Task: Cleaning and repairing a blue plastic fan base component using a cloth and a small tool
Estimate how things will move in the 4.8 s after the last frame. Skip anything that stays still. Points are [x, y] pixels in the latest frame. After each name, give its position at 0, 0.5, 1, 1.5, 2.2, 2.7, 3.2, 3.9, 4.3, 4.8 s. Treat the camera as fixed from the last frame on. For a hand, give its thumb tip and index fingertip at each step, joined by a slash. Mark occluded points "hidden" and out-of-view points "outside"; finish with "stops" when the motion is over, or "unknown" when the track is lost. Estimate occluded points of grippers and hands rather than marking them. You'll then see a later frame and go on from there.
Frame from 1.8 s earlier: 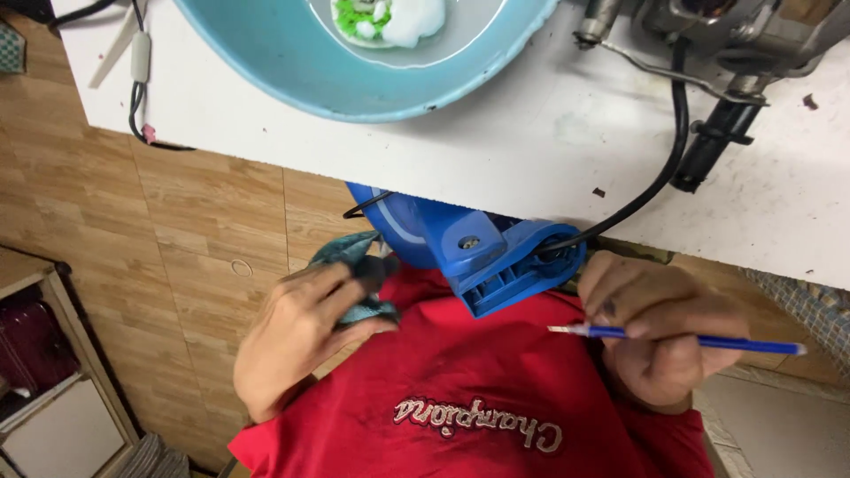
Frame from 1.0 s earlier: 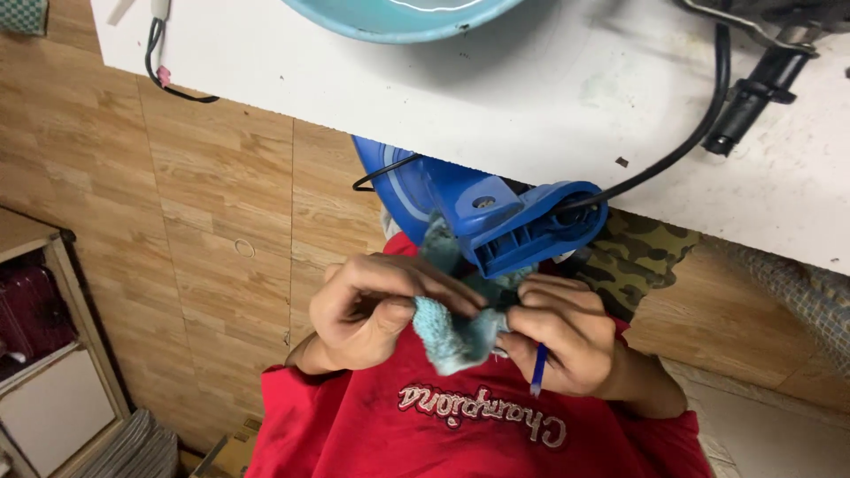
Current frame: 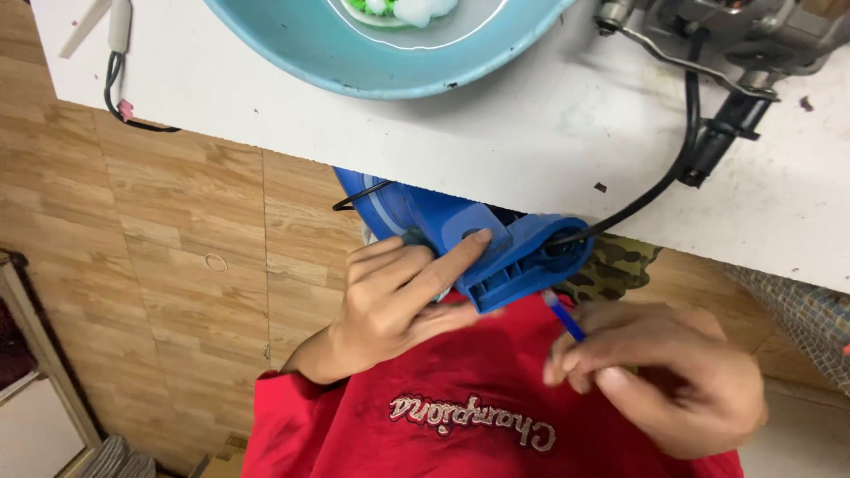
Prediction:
light blue cleaning cloth: [422, 259] [439, 282] [439, 289] [439, 289] [452, 337] [466, 338] [512, 353] [563, 363] [547, 369] [530, 351]
thin blue pen-like tool: [574, 329] [563, 347] [489, 382] [592, 324] [607, 338] [585, 426] [572, 472] [618, 432] [607, 422] [595, 410]
left hand: [486, 311]/[477, 236] [483, 298]/[479, 232] [478, 306]/[475, 231] [485, 303]/[479, 234] [434, 380]/[431, 335] [455, 376]/[480, 382] outside/[519, 449] [571, 427]/[562, 368] [546, 427]/[551, 394] [506, 384]/[526, 384]
right hand: [601, 371]/[568, 365] [501, 335]/[496, 317] [467, 316]/[488, 323] [529, 327]/[528, 321] [620, 381]/[601, 380] [562, 436]/[524, 417] [516, 428]/[515, 386] [581, 408]/[574, 416] [587, 410]/[580, 402] [561, 409]/[548, 393]

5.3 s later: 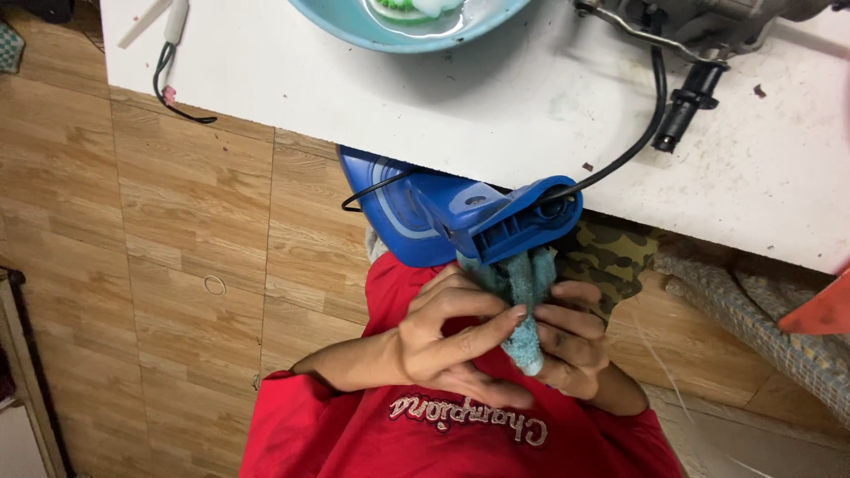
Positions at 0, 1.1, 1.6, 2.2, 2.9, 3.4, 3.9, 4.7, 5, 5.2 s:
light blue cleaning cloth: [518, 303] [499, 332] [492, 317] [504, 301] [662, 363] [698, 424] [572, 343] [549, 366] [609, 404] [616, 404]
thin blue pen-like tool: hidden [624, 360] [637, 399] [675, 428] [725, 468] outside outside outside outside outside
left hand: [530, 408]/[516, 311] [474, 360]/[498, 360] [500, 320]/[491, 310] [500, 380]/[530, 337] unknown
right hand: [526, 356]/[529, 354] [608, 371]/[576, 371] [598, 397]/[556, 378] [526, 361]/[524, 366] [705, 471]/[649, 431] outside outside outside outside outside

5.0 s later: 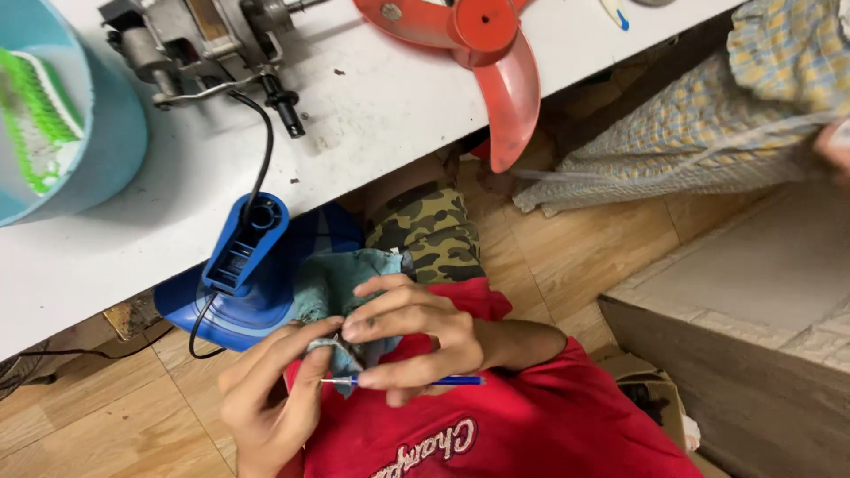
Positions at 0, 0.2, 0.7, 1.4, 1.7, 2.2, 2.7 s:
light blue cleaning cloth: [340, 299] [344, 295] [278, 331] [275, 329] [269, 322] [285, 326] [290, 324]
thin blue pen-like tool: [405, 381] [419, 360] [392, 363] [397, 363] [388, 360] [398, 381] [393, 370]
left hand: [325, 346]/[334, 328] [320, 346]/[336, 330] [303, 343]/[307, 323] [297, 342]/[297, 327] [287, 343]/[297, 323] [305, 367]/[317, 344] [315, 376]/[315, 342]
right hand: [388, 403]/[362, 383] [396, 381]/[366, 358] [376, 355]/[358, 345] [380, 358]/[365, 339] [373, 357]/[354, 341] [393, 393]/[388, 369] [381, 371]/[381, 365]

